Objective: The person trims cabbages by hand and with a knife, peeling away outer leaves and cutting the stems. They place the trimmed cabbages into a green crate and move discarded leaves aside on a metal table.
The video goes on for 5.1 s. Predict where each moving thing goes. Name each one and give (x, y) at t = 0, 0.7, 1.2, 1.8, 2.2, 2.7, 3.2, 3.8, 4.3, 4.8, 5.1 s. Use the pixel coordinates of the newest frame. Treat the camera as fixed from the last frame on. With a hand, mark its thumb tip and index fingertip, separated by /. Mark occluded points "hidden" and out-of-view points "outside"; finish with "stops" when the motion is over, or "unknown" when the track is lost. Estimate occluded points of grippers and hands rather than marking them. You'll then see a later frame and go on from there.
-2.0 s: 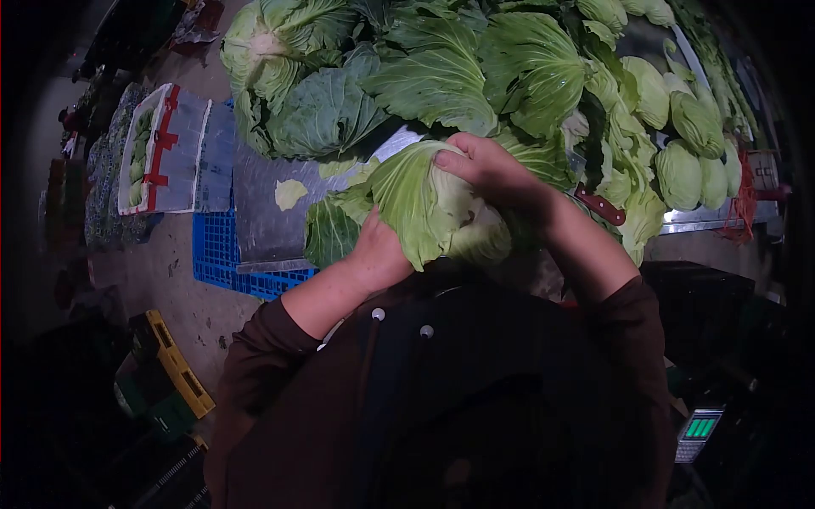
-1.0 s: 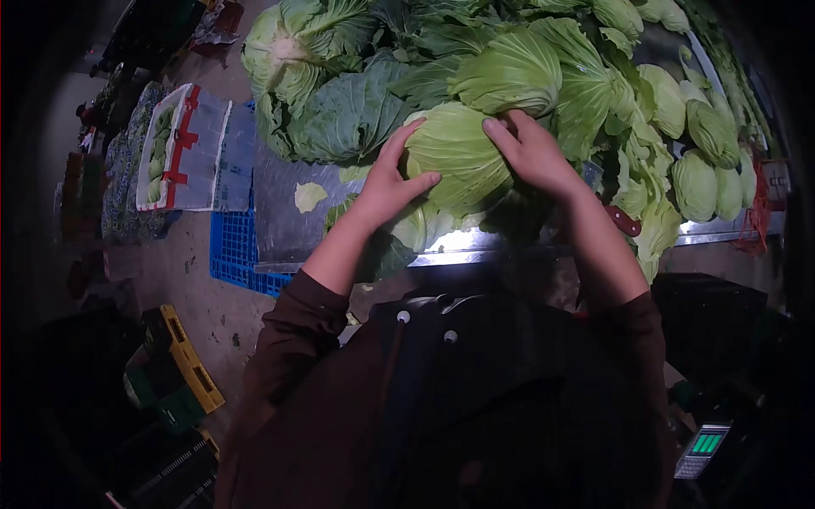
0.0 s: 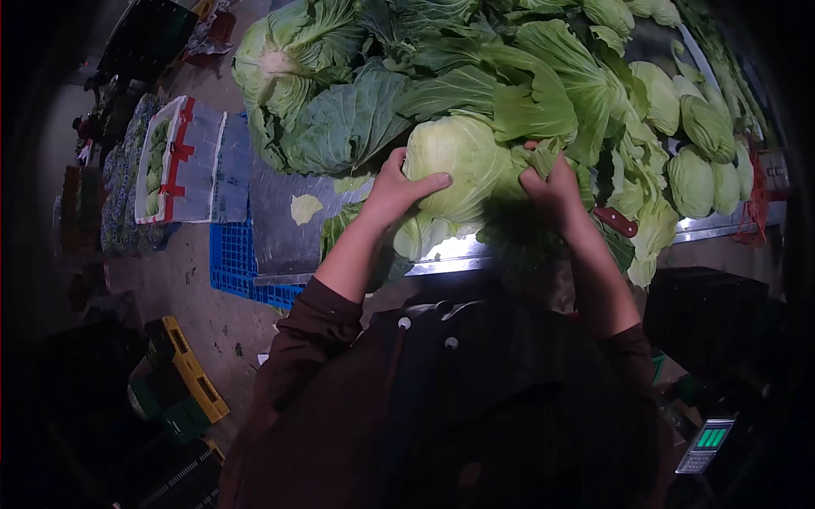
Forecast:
pale green cabbage head: (456, 167) (392, 182) (417, 158) (405, 172) (418, 179) (418, 179) (422, 183) (412, 187) (410, 186) (412, 186) (418, 189)
folded green cabbage leaf: (535, 108) (526, 86) (520, 180) stops
small pale cabbage leaf piece: hidden hidden hidden hidden (414, 198) (440, 265) (446, 128) stops
light green cabbage leaf: hidden hidden hidden hidden hidden hidden hidden hidden hidden (388, 237) (373, 252)
left hand: (447, 176)/(419, 150) (325, 194)/(362, 158) (375, 205)/(362, 147) (420, 235)/(358, 149) (430, 226)/(384, 161) (406, 180)/(390, 151) (413, 212)/(390, 173) (402, 223)/(374, 186) (389, 219)/(377, 195) (373, 227)/(367, 210) (387, 184)/(367, 164)
right hand: (524, 172)/(527, 140) (526, 145)/(539, 112) (493, 142)/(474, 112) (438, 146)/(437, 84) (442, 201)/(445, 183) (457, 255)/(457, 240) (421, 203)/(411, 161) (409, 218)/(400, 184) (403, 236)/(397, 193) (406, 240)/(397, 217) (404, 249)/(395, 239)

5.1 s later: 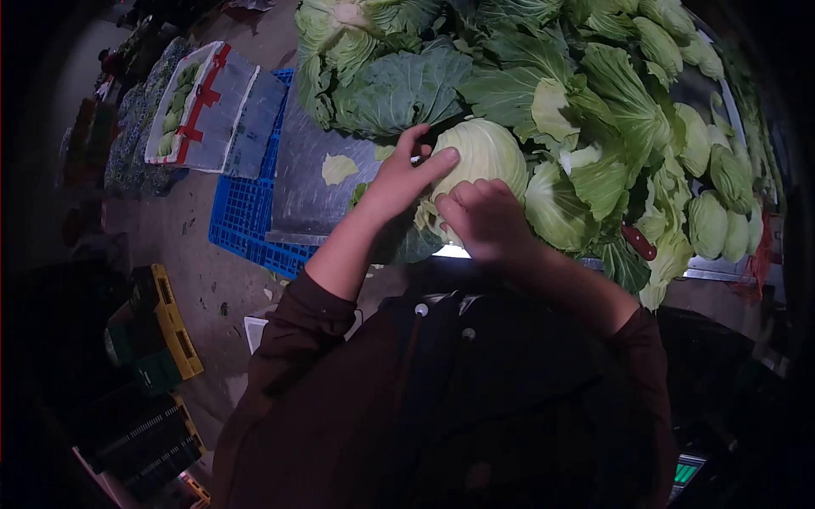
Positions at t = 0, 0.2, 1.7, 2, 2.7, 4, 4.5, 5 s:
pale green cabbage head: (479, 168) (483, 173) (425, 120) (415, 107) (404, 97) (426, 139) (418, 187) (404, 187)
light green cabbage leaf: (439, 216) (437, 219) (496, 200) (503, 190) (508, 229) stops
left hand: (449, 156)/(424, 134) (485, 164)/(466, 132) (363, 111)/(397, 89) (340, 111)/(372, 81) (321, 112)/(358, 82) (350, 143)/(400, 116) (407, 207)/(380, 169) (401, 209)/(386, 160)
right hand: (456, 224)/(449, 212) (457, 245)/(453, 235) (550, 233)/(531, 217) (511, 194)/(510, 172) (481, 186)/(472, 144) (510, 121)/(488, 85) (445, 152)/(447, 147) (645, 250)/(651, 233)

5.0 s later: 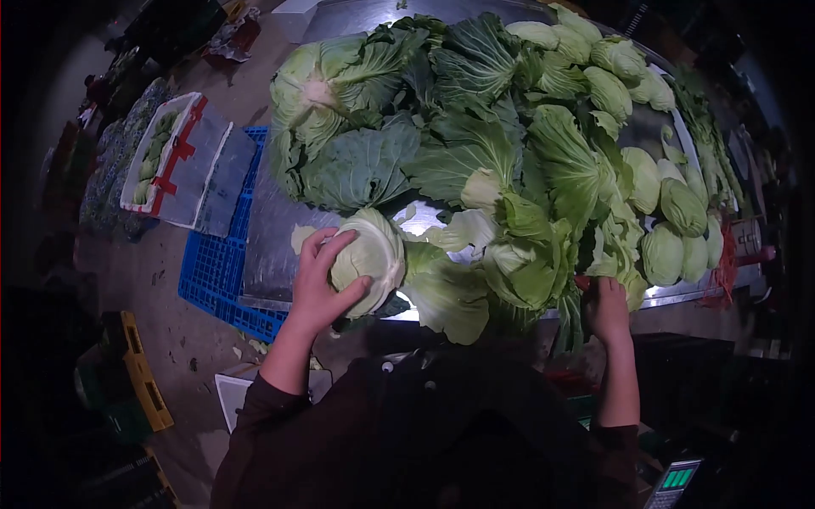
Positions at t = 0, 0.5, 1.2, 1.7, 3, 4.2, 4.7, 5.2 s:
pale green cabbage head: (365, 262) (345, 273) (365, 282) (376, 281) (371, 279) (365, 285) (356, 278) (363, 281)
cleaver with red-brown handle: (581, 281) (621, 302) (407, 241) (392, 265) (408, 265) (379, 245) (504, 233) (550, 198)
left hand: (364, 282)/(349, 238) (347, 266)/(312, 246) (361, 284)/(326, 264) (386, 288)/(336, 254) (397, 294)/(358, 260) (364, 294)/(333, 264) (330, 279)/(318, 255) (341, 284)/(322, 258)
right hand: (597, 294)/(602, 277) (637, 337)/(643, 312) (473, 318)/(466, 288) (460, 326)/(452, 301) (482, 330)/(481, 305) (447, 282)/(447, 268) (562, 260)/(556, 233) (582, 259)/(583, 232)

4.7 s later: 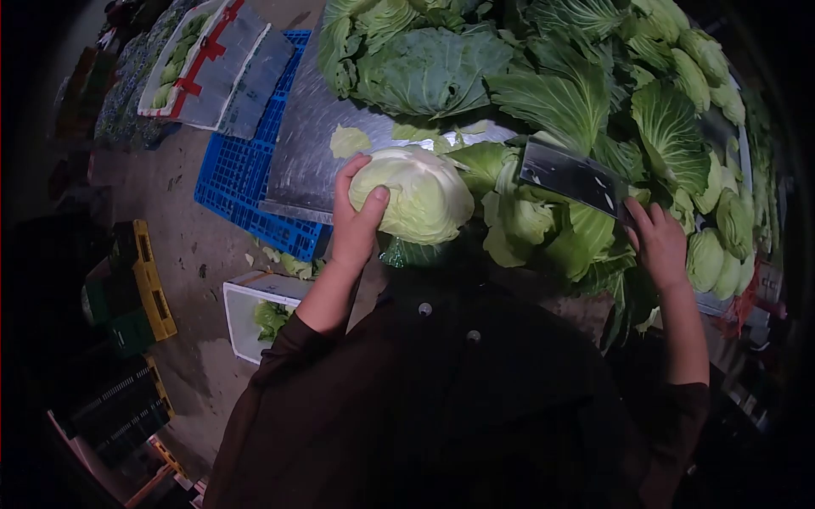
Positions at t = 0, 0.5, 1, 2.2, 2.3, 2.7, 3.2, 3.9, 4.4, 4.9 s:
pale green cabbage head: (411, 195) (420, 199) (426, 196) (641, 194) (658, 225) (632, 374) (558, 446) (550, 452) (553, 460) (611, 454)
cleaver with red-brown handle: (579, 182) (634, 162) (614, 165) stops
left hand: (381, 191)/(367, 160) (394, 199)/(372, 165) (416, 193)/(386, 160) (582, 155)/(588, 133) (597, 194)/(602, 170) (571, 302)/(591, 277) (541, 297)/(575, 268) (525, 275)/(571, 257) (509, 266)/(555, 232) (631, 436)/(645, 405)
right hand: (631, 231)/(633, 201) (649, 236)/(658, 209) (608, 215)/(631, 163) (690, 236)/(661, 189) (692, 272)/(673, 225) (633, 419)/(633, 377) (555, 467)/(556, 448) (546, 468)/(545, 455) (549, 473)/(548, 463) (610, 475)/(614, 453)

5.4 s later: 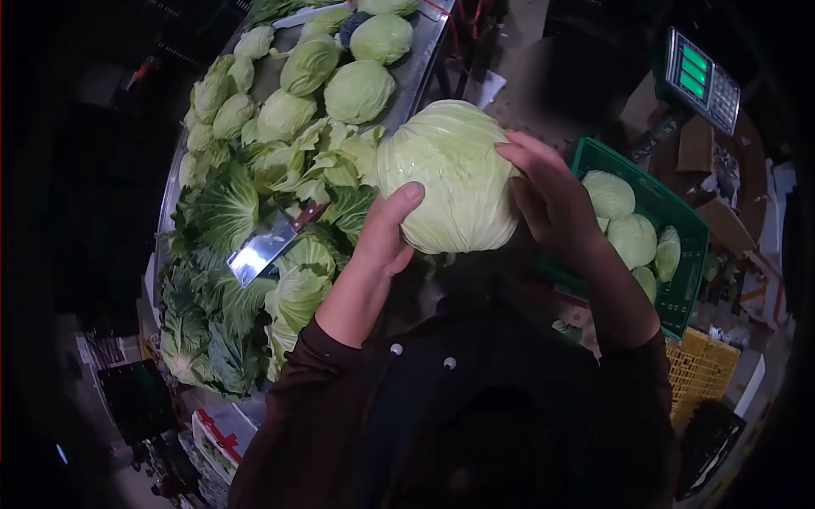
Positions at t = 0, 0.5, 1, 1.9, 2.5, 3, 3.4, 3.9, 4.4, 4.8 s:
pale green cabbage head: (448, 178) (357, 195) (383, 193) (464, 234) (466, 239) (481, 216) (493, 193) (506, 199) stops
thin pale cabbage leaf piece: hidden (413, 271) (513, 233) (525, 297) (526, 299) (543, 295) (536, 287) (535, 296) stops
pale cabbage leaf strip: hidden hidden hidden hidden (417, 217) (399, 250) (400, 227) hidden hidden hidden
torn pale cabbage leaf: hidden hidden hidden hidden hidden hidden hidden (441, 165) (433, 187) (434, 169)
left hand: (417, 185)/(436, 157) (314, 211)/(344, 178) (315, 206)/(360, 174) (425, 217)/(417, 193) (427, 224)/(422, 210) (367, 234)/(366, 230) (412, 222)/(390, 204) (436, 194)/(430, 173) (421, 175)/(417, 172) (433, 170)/(427, 165)
right hand: (513, 186)/(506, 148) (451, 284)/(430, 272) (497, 209)/(482, 208) (495, 236)/(485, 211) (495, 241)/(493, 211) (536, 207)/(508, 203) (549, 202)/(520, 192) (553, 215)/(527, 197) (563, 206)/(532, 187) (561, 215)/(530, 187)

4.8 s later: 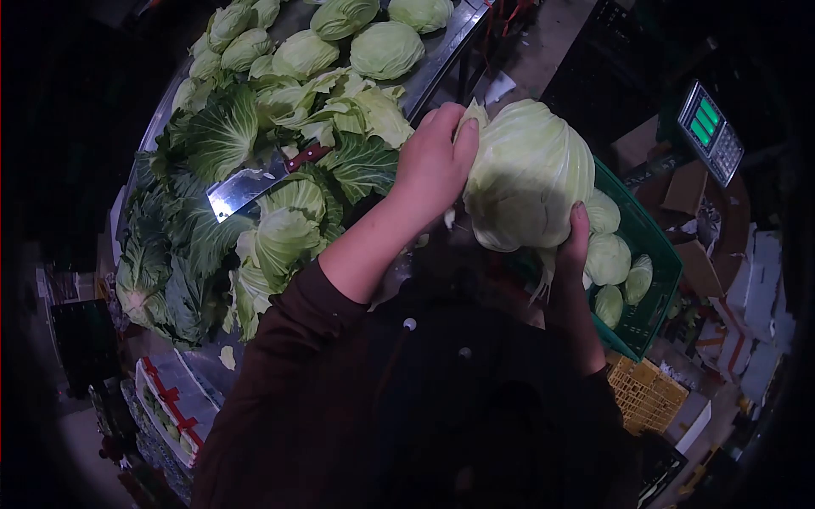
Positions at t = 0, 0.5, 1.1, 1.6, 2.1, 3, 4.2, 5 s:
pale green cabbage head: (528, 176) (538, 172) (534, 169) (541, 176) (550, 173) (546, 185) (598, 250) (577, 245)
thin pale cabbage leaf piece: (544, 275) (548, 268) (534, 267) (550, 277) (549, 272) (556, 283) (584, 330) (597, 315)
torn pale cabbage leaf: (471, 127) (469, 133) (466, 141) (465, 149) (469, 170) (485, 167) (552, 229) (551, 196)
left hand: (473, 126)/(464, 123) (457, 155)/(449, 145) (468, 172)/(454, 136) (469, 178)/(484, 145) (480, 165)/(483, 165) (489, 204)/(512, 158) (552, 218)/(568, 199) (561, 209)/(560, 212)
right hand: (580, 199)/(549, 171) (591, 199)/(567, 177) (583, 200)/(560, 173) (593, 207)/(577, 178) (590, 196)/(561, 167) (591, 210)/(575, 185) (597, 255)/(603, 239) (617, 260)/(584, 237)

